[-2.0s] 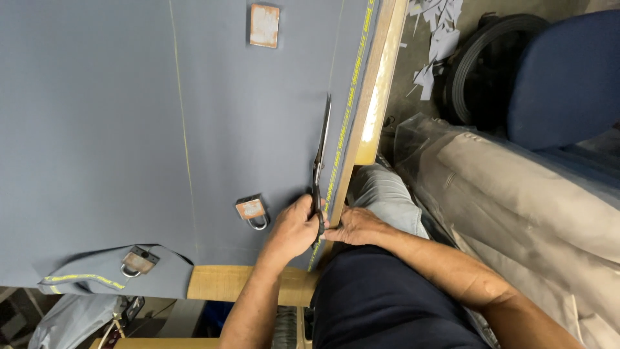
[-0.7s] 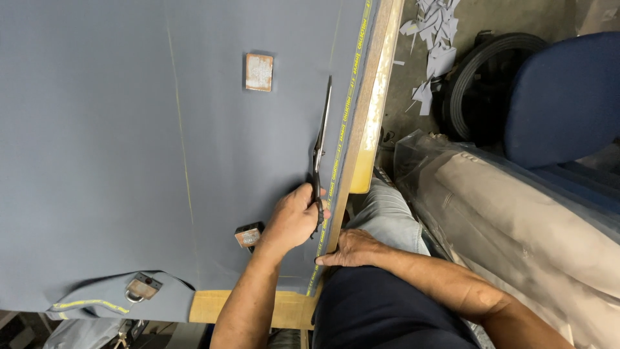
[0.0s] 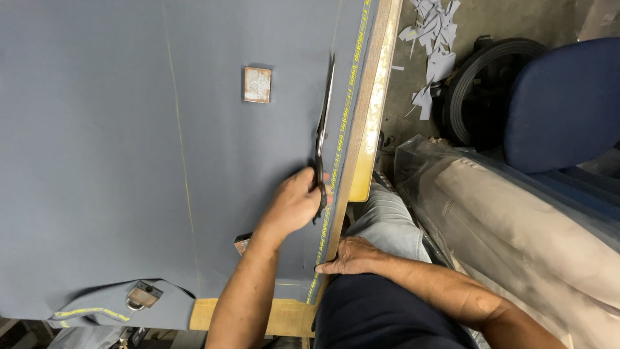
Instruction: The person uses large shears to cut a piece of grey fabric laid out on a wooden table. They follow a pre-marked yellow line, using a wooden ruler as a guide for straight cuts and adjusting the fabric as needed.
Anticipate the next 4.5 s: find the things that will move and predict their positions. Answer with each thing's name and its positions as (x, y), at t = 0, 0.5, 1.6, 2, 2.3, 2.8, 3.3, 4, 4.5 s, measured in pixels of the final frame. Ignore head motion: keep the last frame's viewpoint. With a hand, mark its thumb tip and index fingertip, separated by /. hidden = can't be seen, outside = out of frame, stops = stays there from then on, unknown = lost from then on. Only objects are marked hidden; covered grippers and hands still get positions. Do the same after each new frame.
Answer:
large metal shears with black handles: (321, 138) (324, 130) (324, 137) (325, 107) (324, 110) (327, 92) (331, 69) (336, 43) (339, 19)
left hand: (330, 188)/(331, 184) (326, 184)/(331, 178) (333, 177)/(331, 179) (331, 157)/(327, 162) (331, 159)/(331, 156) (336, 141)/(335, 138) (338, 118)/(339, 117) (344, 90)/(344, 94) (349, 62)/(347, 71)
right hand: (314, 273)/(342, 268) (316, 275)/(336, 255) (341, 105)/(393, 54) (339, 100)/(394, 52) (341, 105)/(394, 59) (339, 105)/(392, 56) (342, 111)/(390, 60) (360, 98)/(353, 54) (363, 93)/(353, 54)

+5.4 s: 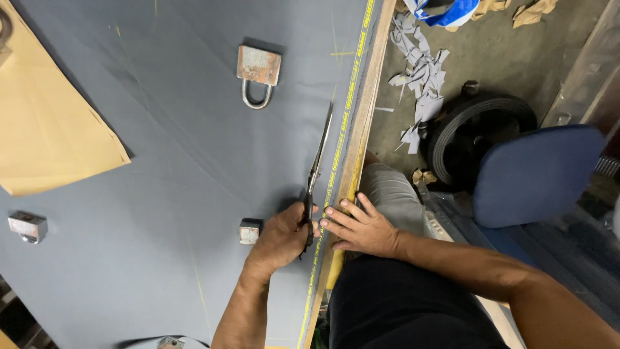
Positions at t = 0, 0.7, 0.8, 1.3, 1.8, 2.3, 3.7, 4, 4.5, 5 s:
large metal shears with black handles: (313, 176) (323, 142) (323, 139) (324, 138) (316, 186) (322, 243) (455, 109) (461, 110) (450, 63) (449, 62)
left hand: (320, 222)/(318, 218) (323, 192)/(317, 197) (325, 187)/(317, 192) (321, 185)/(321, 193) (319, 236)/(313, 238) (337, 279)/(331, 269) (506, 116)/(484, 129) (522, 112)/(503, 123) (521, 43)/(518, 42) (518, 48)/(520, 31)
right hand: (330, 248)/(321, 223) (329, 248)/(320, 222) (329, 248)/(320, 222) (331, 247)/(322, 221) (366, 101)/(369, 59) (412, 114)/(418, 78) outside outside outside outside

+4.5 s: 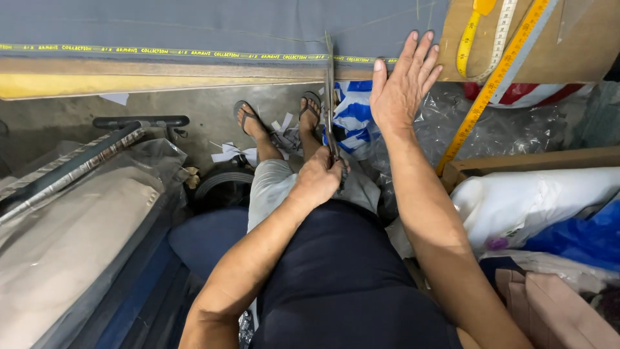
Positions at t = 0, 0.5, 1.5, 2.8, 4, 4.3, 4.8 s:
large metal shears with black handles: (329, 118) (331, 116) (334, 132) outside outside stops
long grey fabric strip with yellow lettering: (97, 50) (97, 50) (97, 50) (159, 38) (79, 26) outside hidden
left hand: (340, 162)/(339, 162) (338, 161)/(346, 158) (339, 161)/(349, 157) outside (72, 60)/(68, 68) outside outside
right hand: (381, 61)/(417, 36) (382, 62)/(417, 36) (324, 78)/(329, 50) (277, 89)/(290, 63) (167, 69)/(155, 41) (165, 14)/outside unknown

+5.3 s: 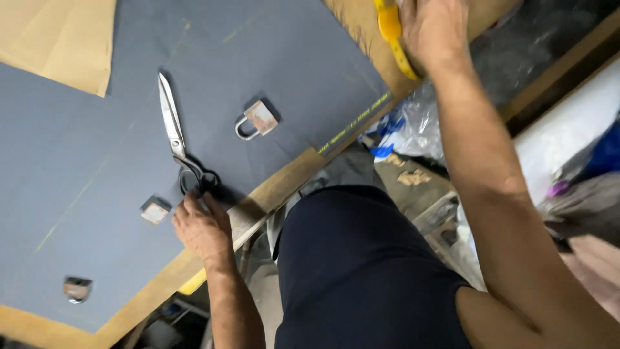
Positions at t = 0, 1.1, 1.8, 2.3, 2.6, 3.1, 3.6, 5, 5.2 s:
large metal shears with black handles: (178, 145) (262, 203) (298, 189) (302, 184) (303, 185) (311, 175) (319, 166) (345, 136) (350, 131)
left hand: (206, 195)/(194, 195) (241, 240)/(232, 235) (284, 224)/(282, 222) (286, 222)/(290, 217) (284, 222)/(286, 223) (294, 214)/(299, 209) (303, 205)/(306, 202) (326, 174)/(329, 174) (334, 169)/(333, 169)
right hand: (402, 11)/(414, 7) (344, 134)/(373, 112) (344, 135)/(373, 111) (343, 135)/(374, 110) (343, 136)/(374, 111) (328, 148)/(375, 110) stops

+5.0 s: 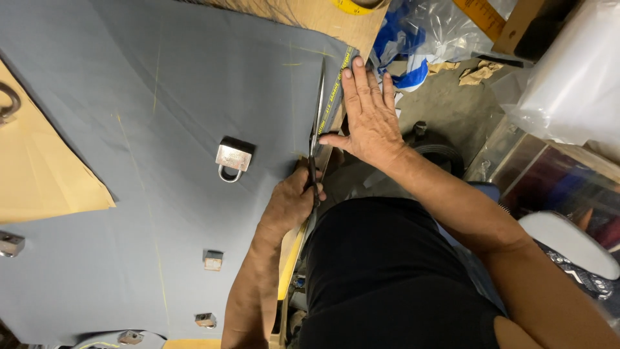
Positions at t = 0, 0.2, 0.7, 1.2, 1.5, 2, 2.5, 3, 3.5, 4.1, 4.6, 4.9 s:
large metal shears with black handles: (315, 136) (316, 129) (317, 126) (301, 217) (300, 247) (304, 280) (261, 306) (238, 323) (219, 343) outside (193, 348) (190, 342)
short grey fabric strip with yellow lettering: (334, 94) (334, 94) (334, 94) (387, 137) (374, 115) (380, 119) hidden hidden hidden hidden hidden hidden
left hand: (316, 186)/(324, 178) (321, 178)/(325, 171) (325, 178)/(326, 171) (305, 257)/(295, 251) (323, 279)/(313, 274) (335, 297)/(332, 293) (287, 320)/(282, 312) (267, 335)/(265, 330) (245, 348)/(235, 339) outside outside outside/(202, 348)
right hand: (318, 143)/(347, 71) (319, 144)/(347, 72) (322, 138)/(344, 75) (377, 152)/(383, 145) (364, 149)/(368, 137) (375, 148)/(381, 128) (347, 191)/(354, 174) (387, 254)/(386, 239) (326, 300)/(347, 281) (261, 316)/(266, 299) (261, 307)/(263, 296) (258, 311)/(261, 301)

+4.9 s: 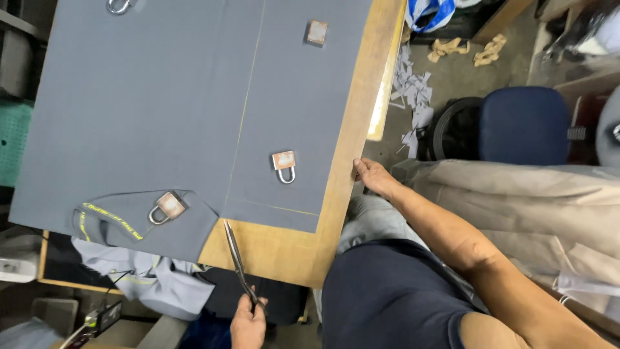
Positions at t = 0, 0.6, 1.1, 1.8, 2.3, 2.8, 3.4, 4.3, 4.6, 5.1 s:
large metal shears with black handles: (239, 269) (231, 284) (215, 273) (219, 247) (220, 248) (220, 249) (221, 238) (225, 214) (225, 212) (229, 203)
left hand: (262, 304)/(255, 289) (242, 325)/(241, 315) (212, 315)/(214, 314) (208, 285)/(220, 272) (210, 286)/(219, 276) (207, 289)/(218, 281) (209, 276)/(221, 268) (214, 249)/(228, 237) (213, 247)/(226, 242) (218, 237)/(230, 231)
right hand: (354, 161)/(351, 172) (333, 199)/(340, 161) (312, 215)/(326, 167) (303, 211)/(322, 164) (306, 212)/(325, 165) (305, 207)/(325, 163) (321, 117)/(339, 104) (323, 109)/(337, 83) (328, 110)/(343, 84) (326, 110)/(344, 83)

